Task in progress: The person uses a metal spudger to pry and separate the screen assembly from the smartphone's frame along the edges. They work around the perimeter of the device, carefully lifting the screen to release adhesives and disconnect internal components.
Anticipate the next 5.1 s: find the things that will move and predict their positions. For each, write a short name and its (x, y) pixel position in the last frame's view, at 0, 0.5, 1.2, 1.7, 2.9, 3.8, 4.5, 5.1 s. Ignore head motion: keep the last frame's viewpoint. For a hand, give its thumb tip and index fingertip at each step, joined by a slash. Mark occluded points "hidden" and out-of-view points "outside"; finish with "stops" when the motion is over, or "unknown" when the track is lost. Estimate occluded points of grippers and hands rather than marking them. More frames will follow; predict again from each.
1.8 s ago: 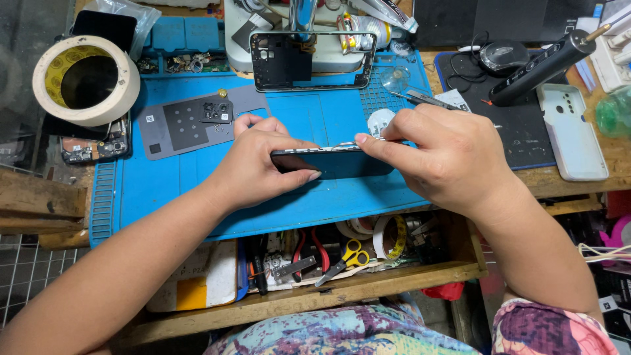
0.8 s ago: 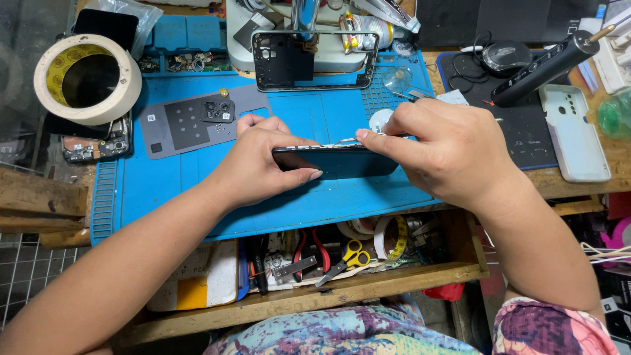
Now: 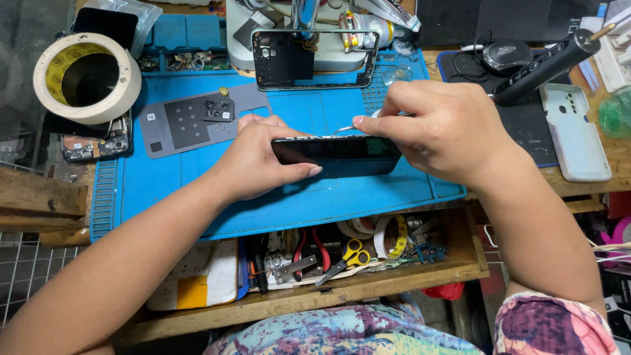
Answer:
metal tweezers: (355, 126) (353, 122) (353, 122) (353, 122) (371, 107) (432, 100) (428, 144) (420, 152)
left hand: (315, 177)/(314, 152) (315, 175)/(312, 151) (314, 174)/(310, 151) (314, 175)/(312, 151) (315, 174)/(312, 147) (316, 174)/(311, 146) (316, 173)/(309, 142) (316, 173)/(307, 140)
right hand: (401, 128)/(357, 122) (402, 127)/(357, 119) (402, 126)/(356, 117) (402, 127)/(356, 117) (404, 115)/(377, 102) (437, 104)/(443, 94) (412, 157)/(415, 137) (416, 159)/(415, 143)

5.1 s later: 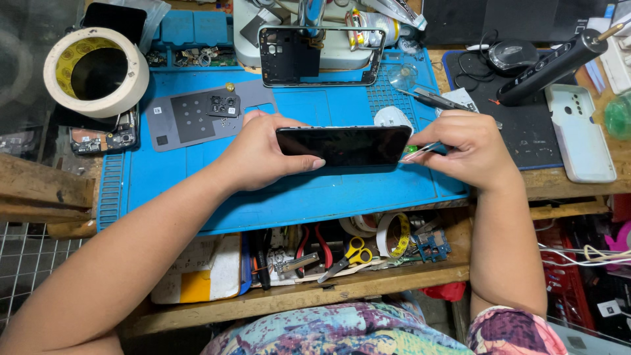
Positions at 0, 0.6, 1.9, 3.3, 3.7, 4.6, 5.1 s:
left hand: (317, 170)/(309, 138) (319, 155)/(321, 136) stops

